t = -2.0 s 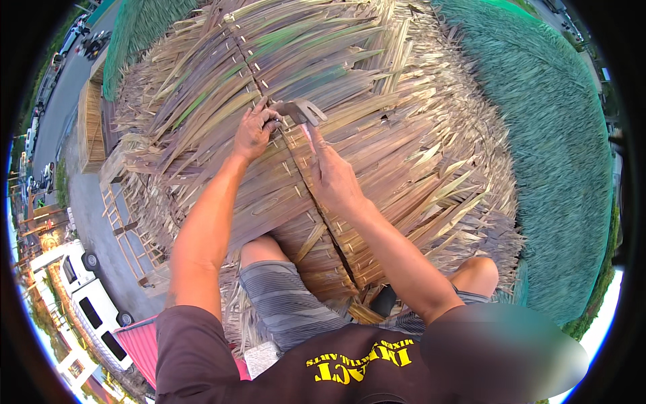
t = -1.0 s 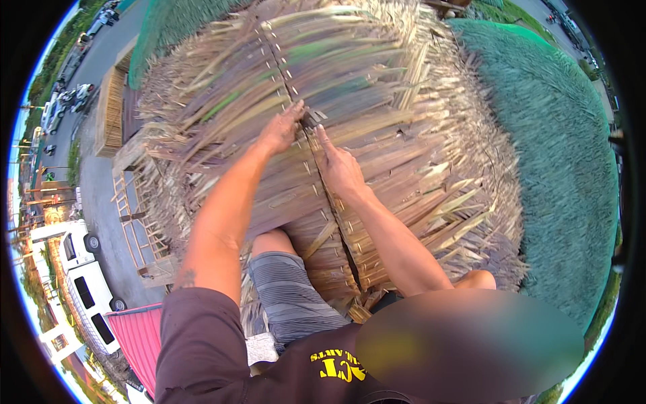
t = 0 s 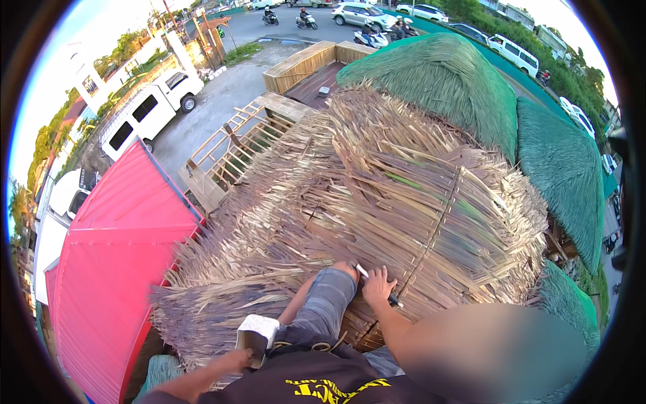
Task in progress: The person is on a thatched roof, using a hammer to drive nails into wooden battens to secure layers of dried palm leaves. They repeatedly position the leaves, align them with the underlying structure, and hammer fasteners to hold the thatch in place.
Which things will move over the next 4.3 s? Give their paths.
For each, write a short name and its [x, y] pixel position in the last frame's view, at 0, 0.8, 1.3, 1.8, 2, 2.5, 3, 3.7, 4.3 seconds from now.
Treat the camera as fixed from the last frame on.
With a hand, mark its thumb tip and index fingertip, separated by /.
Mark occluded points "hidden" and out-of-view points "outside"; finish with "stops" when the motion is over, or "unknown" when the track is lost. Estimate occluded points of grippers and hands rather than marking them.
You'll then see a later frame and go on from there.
claw hammer: [374, 283] [368, 274] [416, 288] [410, 304] [411, 307] [411, 319] [418, 329] [401, 340] [398, 332]
left hand: [251, 361]/[251, 358] [268, 336]/[264, 334] [404, 278]/[403, 279] [389, 276]/[389, 277] [391, 293]/[399, 289] [411, 281]/[416, 278] [393, 300]/[398, 301] [390, 308]/[393, 305] [380, 315]/[386, 315]
right hand: [365, 274]/[369, 268] [361, 265]/[362, 268] [408, 277]/[407, 280] [412, 291]/[412, 291] [414, 294]/[412, 293] [413, 308]/[411, 306] [416, 321]/[415, 322] [396, 340]/[402, 343] [396, 328]/[398, 328]

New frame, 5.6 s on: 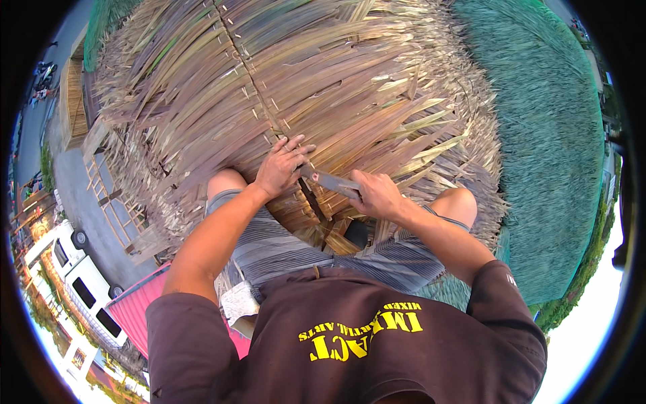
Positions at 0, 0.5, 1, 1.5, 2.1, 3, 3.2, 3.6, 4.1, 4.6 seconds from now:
claw hammer: [348, 189] [350, 188] [346, 185] [346, 162] [330, 156] [324, 147] [319, 142] [274, 140] [283, 159] [293, 161]
left hand: [300, 172]/[306, 163] [295, 164]/[311, 148] [293, 161]/[311, 136] [323, 160]/[320, 152] [282, 130]/[284, 122] [272, 128]/[280, 111] [267, 124]/[279, 108] [230, 210]/[228, 201] [284, 310]/[284, 308] [276, 327]/[273, 322]
right hand: [352, 189]/[357, 182] [349, 188]/[354, 179] [348, 186]/[354, 179] [330, 147]/[335, 153] [326, 160]/[333, 157] [318, 153]/[328, 151] [317, 151]/[327, 148] [275, 148]/[277, 138] [268, 166]/[266, 156] [276, 164]/[275, 152]

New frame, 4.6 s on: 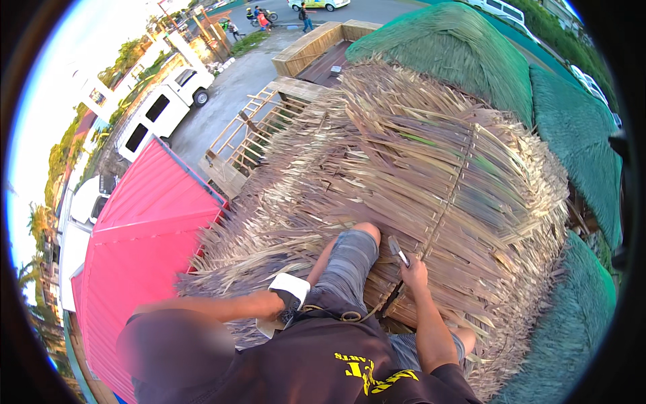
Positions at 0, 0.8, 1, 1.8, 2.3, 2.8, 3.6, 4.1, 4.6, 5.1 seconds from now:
claw hammer: [407, 270] [435, 267] [434, 267] [437, 269] [441, 262] [437, 254] [440, 271] [435, 281] [420, 291] [422, 282]
left hand: [280, 316]/[280, 313] [406, 249]/[407, 243] [409, 250]/[410, 244] [425, 238]/[422, 234] [423, 243]/[422, 239] [424, 247]/[422, 238] [424, 263]/[434, 250] [404, 267]/[405, 263] [401, 280]/[401, 271] [400, 286]/[399, 273]
right hand: [400, 260]/[405, 255] [431, 258]/[435, 261] [429, 258]/[434, 259] [432, 259]/[432, 266] [435, 264]/[443, 267] [432, 259]/[439, 263] [436, 260]/[436, 266] [430, 282]/[435, 287] [418, 296]/[425, 296] [418, 290]/[426, 291]

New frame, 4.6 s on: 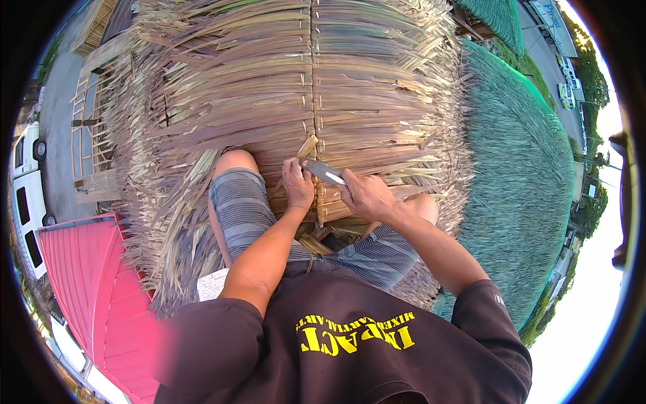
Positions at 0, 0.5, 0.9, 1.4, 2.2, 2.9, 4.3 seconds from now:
claw hammer: [341, 183] [336, 174] [334, 189] [350, 145] [325, 88] [319, 88] [316, 90]
left hand: [308, 169]/[301, 161] [312, 178]/[301, 164] [314, 182]/[296, 169] [316, 182]/[291, 165] [315, 183]/[284, 162] [314, 184]/[284, 163] [203, 209]/[204, 206]
right hand: [341, 187]/[350, 181] [337, 182]/[347, 177] [332, 183]/[340, 176] [344, 147]/[351, 140] [319, 99]/[330, 80] [304, 97]/[325, 78] [242, 193]/[229, 177]

